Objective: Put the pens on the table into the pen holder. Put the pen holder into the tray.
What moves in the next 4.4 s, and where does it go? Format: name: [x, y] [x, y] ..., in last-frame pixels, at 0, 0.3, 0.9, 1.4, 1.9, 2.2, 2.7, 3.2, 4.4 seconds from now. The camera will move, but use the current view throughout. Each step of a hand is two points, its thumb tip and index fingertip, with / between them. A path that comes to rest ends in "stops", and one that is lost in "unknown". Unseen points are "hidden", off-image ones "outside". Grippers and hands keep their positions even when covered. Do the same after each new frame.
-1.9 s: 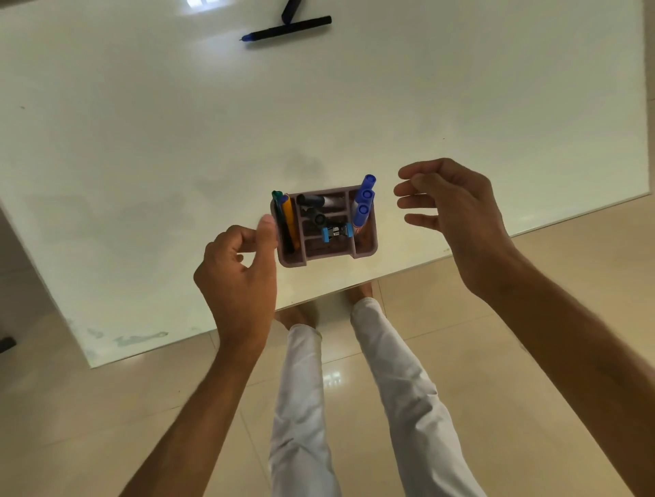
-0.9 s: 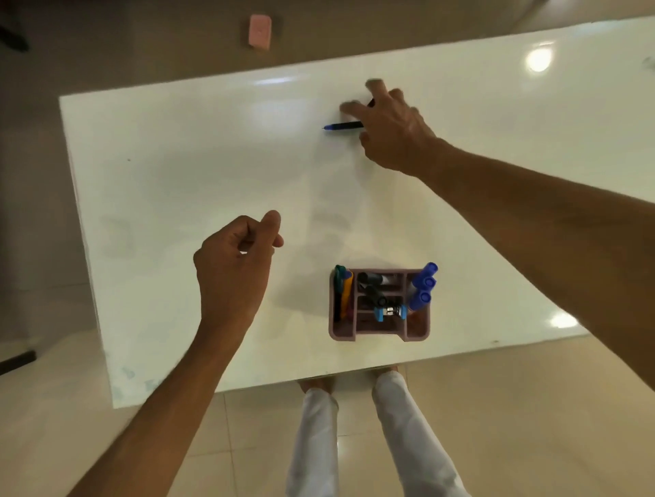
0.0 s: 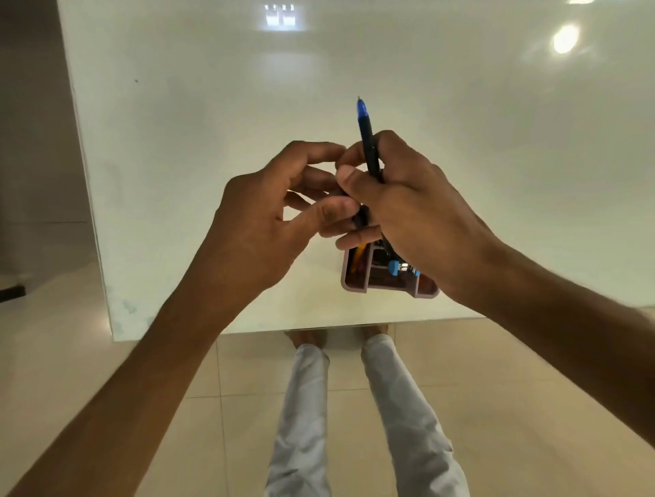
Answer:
black pen with blue tip: [372, 164] [394, 208] [401, 230] [402, 242] [391, 157] [435, 183] [354, 248] [354, 248] hidden
black pen cap: [359, 216] [349, 230] [344, 214] [350, 222] [381, 140] [492, 163] hidden hidden hidden
left hand: [350, 199]/[338, 151] [341, 225]/[338, 196] [322, 200]/[343, 201] [327, 205]/[351, 212] [321, 189]/[343, 179] [249, 194]/[286, 209] [238, 212]/[279, 231] [243, 277]/[275, 293] [234, 298]/[216, 292]
right hand: [351, 167]/[344, 171] [367, 192]/[346, 189] [385, 229]/[367, 190] [380, 239]/[362, 223] [389, 152]/[391, 183] [452, 185]/[441, 187] [407, 246]/[398, 207] [392, 366]/[382, 365] [335, 251]/[354, 235]

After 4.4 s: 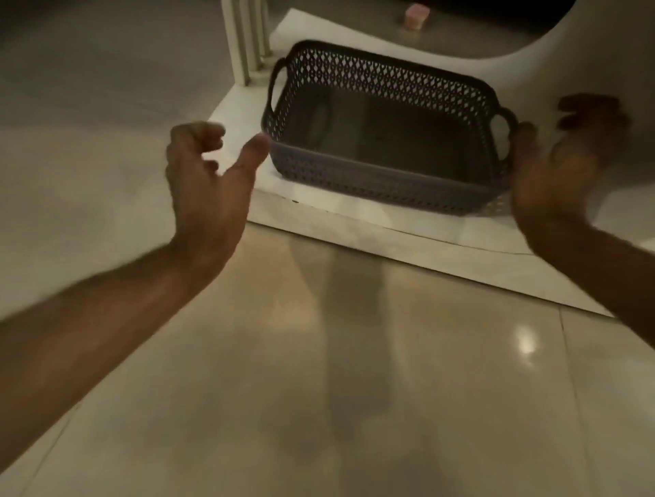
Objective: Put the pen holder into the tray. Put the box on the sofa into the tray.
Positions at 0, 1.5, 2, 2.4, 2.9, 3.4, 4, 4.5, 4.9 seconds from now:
gray perforated plastic tray: [387, 128] hidden hidden outside outside outside stops

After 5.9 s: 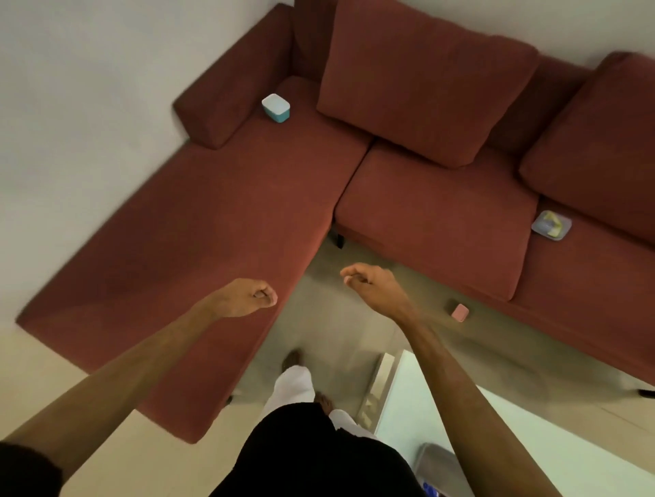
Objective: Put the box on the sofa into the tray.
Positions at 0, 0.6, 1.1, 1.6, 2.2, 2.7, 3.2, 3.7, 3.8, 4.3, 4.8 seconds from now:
teal box with white lid: [276, 108] [276, 108] [279, 106] [297, 151] [418, 330] outside [439, 462] stops
clear square box with gray-blue lid: [552, 225] [552, 225] [552, 225] [552, 225] [552, 225] [552, 225] [552, 225] [552, 225] [552, 225] [552, 225] [551, 240]
left hand: [270, 305]/[272, 304] [275, 139]/[268, 133] [269, 112]/[289, 103] [311, 140]/[304, 142] [417, 321]/[417, 322] [453, 413]/[448, 415] [430, 353]/[423, 353] [461, 317]/[457, 316] [468, 298]/[465, 297] [545, 238]/[553, 217] [566, 246]/[560, 238]
right hand: [349, 281]/[342, 278] [309, 139]/[304, 141] [319, 165]/[314, 165] [327, 181]/[335, 184] [413, 326]/[447, 338] outside [459, 486]/[472, 484] [484, 387]/[484, 379] [494, 368]/[493, 360] [546, 282]/[544, 279] [539, 312]/[538, 309]

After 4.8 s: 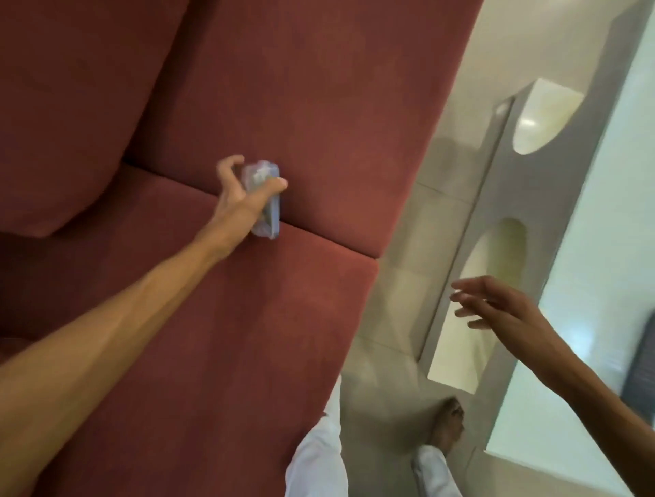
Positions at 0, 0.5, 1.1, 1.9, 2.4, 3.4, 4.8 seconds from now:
clear square box with gray-blue lid: [262, 199] [572, 402] outside outside stops
small pink box: [353, 256] [353, 256] [353, 256] [353, 256] [353, 256] [564, 350] outside
left hand: [283, 182]/[249, 167] [569, 384]/[553, 369] [614, 384]/[599, 382] [488, 345]/[476, 346] [388, 287]/[375, 261] [619, 409]/[653, 345] [652, 364]/outside
right hand: [467, 295]/[455, 289] [620, 422]/[599, 397] outside outside [451, 307]/[449, 310] [643, 382]/[622, 356] outside

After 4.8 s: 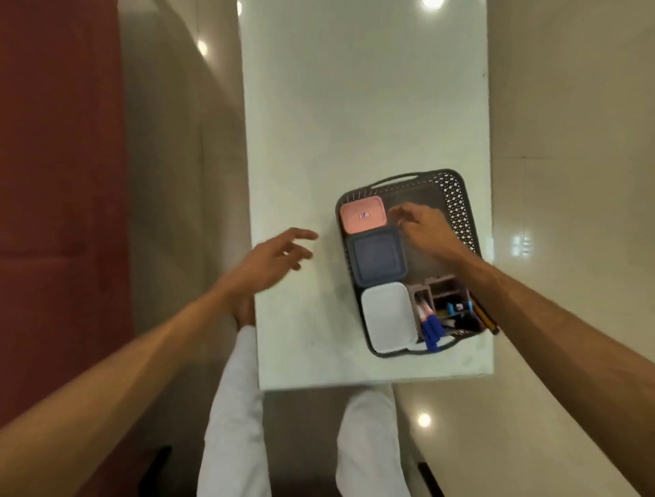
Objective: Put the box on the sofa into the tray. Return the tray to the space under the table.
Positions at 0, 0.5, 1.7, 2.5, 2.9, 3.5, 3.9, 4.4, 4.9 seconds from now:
mauve compartment pen holder: [447, 309] [447, 309] [447, 309] [558, 328] outside [499, 289] [452, 286] [441, 287] [451, 286]
gray perforated plastic tray: [411, 263] [411, 263] [411, 263] [532, 280] [642, 285] [481, 259] [437, 257] [426, 256] [439, 259]
teal box with white lid: [389, 318] [389, 318] [389, 318] [506, 333] [617, 334] [468, 292] [425, 288] [416, 287] [430, 285]
clear square box with gray-blue lid: [377, 256] [377, 256] [377, 256] [496, 270] [602, 277] [459, 251] [418, 249] [408, 251] [422, 253]
small pink box: [363, 214] [363, 214] [363, 214] [481, 225] [586, 239] [451, 221] [409, 220] [398, 223] [412, 227]
left hand: [301, 254]/[316, 241] [290, 372]/[308, 364] [475, 393]/[458, 374] [565, 381]/[569, 363] outside [508, 318]/[501, 306] [461, 312]/[454, 302] [456, 303]/[456, 299] [466, 293]/[451, 300]
right hand: [407, 222]/[395, 213] [485, 240]/[470, 244] [433, 178]/[415, 175] [550, 199]/[543, 210] [642, 212]/[646, 222] [487, 205]/[479, 208] [446, 205]/[438, 211] [436, 208]/[420, 205] [471, 227]/[451, 219]

